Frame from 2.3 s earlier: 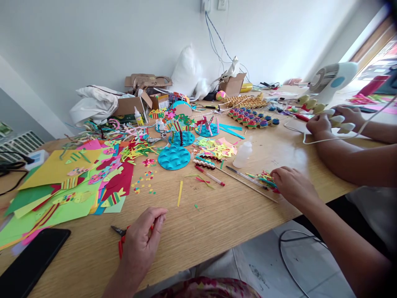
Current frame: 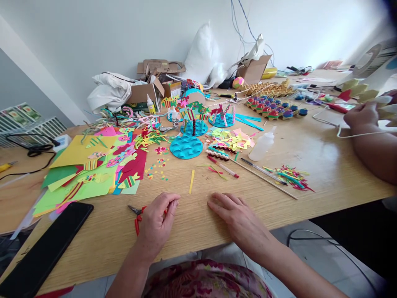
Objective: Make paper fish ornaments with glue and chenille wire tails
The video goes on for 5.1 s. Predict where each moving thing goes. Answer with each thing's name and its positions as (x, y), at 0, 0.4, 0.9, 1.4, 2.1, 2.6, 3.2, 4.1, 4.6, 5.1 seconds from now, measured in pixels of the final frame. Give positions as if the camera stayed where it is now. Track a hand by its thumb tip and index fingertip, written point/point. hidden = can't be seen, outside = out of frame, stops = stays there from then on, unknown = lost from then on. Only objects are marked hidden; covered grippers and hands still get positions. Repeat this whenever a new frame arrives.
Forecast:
left hand: (174, 202)/(180, 201) (174, 202)/(181, 200) (175, 202)/(181, 201) (177, 203)/(180, 201) (176, 203)/(181, 202) (174, 202)/(176, 208) (176, 157)/(185, 155) (160, 160)/(168, 151) stops
right hand: (222, 214)/(208, 210) (216, 231)/(199, 213) (234, 220)/(217, 213) (275, 171)/(269, 173) (293, 170)/(291, 174) (239, 186)/(230, 185) (179, 198)/(175, 204) (180, 186)/(177, 192) (184, 175)/(183, 181) (178, 190)/(180, 194)

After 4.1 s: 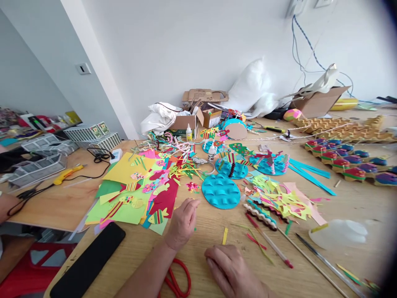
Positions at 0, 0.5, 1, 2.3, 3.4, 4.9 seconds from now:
dark brown wavy strip: (261, 218) (261, 218) (261, 218) (261, 218) (261, 218) (234, 243)
left hand: (192, 209)/(203, 201) (195, 209)/(205, 204) (193, 208)/(202, 204) (196, 208)/(202, 203) (197, 230)/(206, 231) (226, 242)/(231, 232)
right hand: (212, 259)/(207, 264) (218, 243)/(214, 248) (208, 259)/(209, 264) (264, 256)/(253, 252) (269, 224)/(269, 229) (247, 258)/(249, 266)

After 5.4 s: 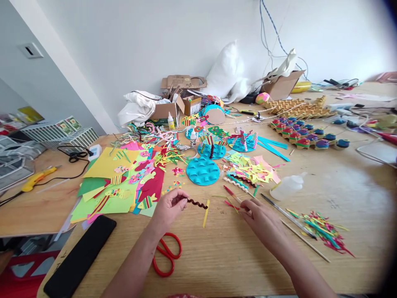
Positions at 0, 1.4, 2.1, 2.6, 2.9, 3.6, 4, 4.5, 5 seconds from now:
dark brown wavy strip: (197, 204) (198, 207) (205, 210) (208, 212) (204, 211) (204, 208) (204, 206) (205, 203) (204, 202)
yellow paper strip: (206, 214) (225, 202) stops
left hand: (188, 202)/(188, 199) (187, 207)/(187, 204) (195, 209)/(196, 204) (194, 210)/(200, 213) (196, 209)/(204, 212) (197, 207)/(203, 205) (198, 204)/(202, 210) (201, 201)/(200, 207) (202, 200)/(200, 206)
right hand: (241, 209)/(240, 211) (234, 213)/(226, 205) (210, 214)/(205, 217) (212, 215)/(206, 217) (207, 212)/(203, 216) (207, 208)/(206, 212) (206, 206)/(206, 209) (208, 201)/(208, 206) (207, 201)/(207, 205)

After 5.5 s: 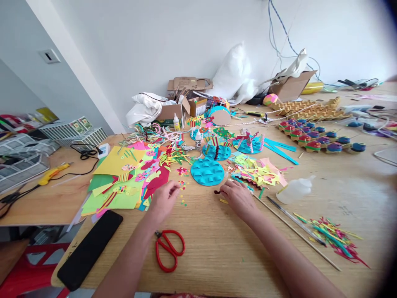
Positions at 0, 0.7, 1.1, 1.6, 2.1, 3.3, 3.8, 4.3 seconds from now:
left hand: (178, 190)/(180, 190) (131, 182)/(137, 179) (115, 182)/(122, 178) (109, 171)/(114, 165) (132, 164)/(131, 162) (158, 148)/(158, 144) (159, 147)/(158, 144) (170, 139)/(171, 136)
right hand: (221, 191)/(221, 194) (235, 199)/(223, 195) (226, 224)/(216, 223) (221, 231)/(213, 230) (221, 230)/(214, 229) unknown

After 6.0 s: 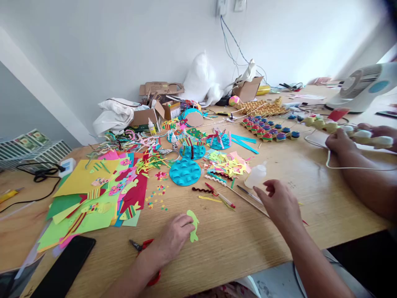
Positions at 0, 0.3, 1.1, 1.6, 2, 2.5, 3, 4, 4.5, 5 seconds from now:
light green paper fish cutout: (194, 225) (193, 226) (191, 235) (191, 235) (191, 227) stops
large white glue bottle with yellow label: (256, 176) (255, 176) (214, 211) (205, 205) (236, 196) (221, 203) (215, 207) (203, 207) stops
left hand: (191, 232)/(197, 233) (190, 230)/(196, 229) (212, 218)/(210, 194) (208, 205)/(199, 191) (190, 224)/(194, 219) (186, 242)/(193, 234) (190, 240)/(195, 231) (188, 242)/(193, 236) stops
right hand: (253, 186)/(260, 186) (250, 180)/(257, 178) (218, 213)/(206, 204) (212, 224)/(213, 202) (241, 201)/(239, 195) (223, 203)/(223, 198) (210, 212)/(212, 200) (195, 217)/(198, 200) (192, 218)/(196, 205) (192, 219)/(195, 203)

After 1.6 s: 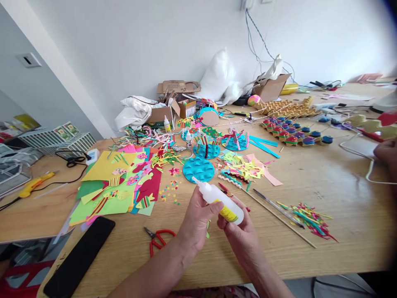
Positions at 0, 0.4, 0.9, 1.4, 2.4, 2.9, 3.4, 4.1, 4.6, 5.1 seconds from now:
large white glue bottle with yellow label: (221, 204) (255, 198) (238, 204) (231, 207) (217, 205) (215, 206) stops
left hand: (226, 203)/(215, 189) (203, 220)/(208, 216) (198, 238)/(205, 231) (201, 237)/(207, 229) (199, 237)/(204, 233) stops
right hand: (228, 222)/(229, 201) (261, 204)/(258, 198) (239, 204)/(239, 199) (225, 211)/(227, 200) (209, 214)/(213, 198) (207, 214)/(210, 203) (206, 216)/(209, 200) (205, 214)/(208, 201) (205, 214)/(208, 204) (205, 213)/(210, 205)

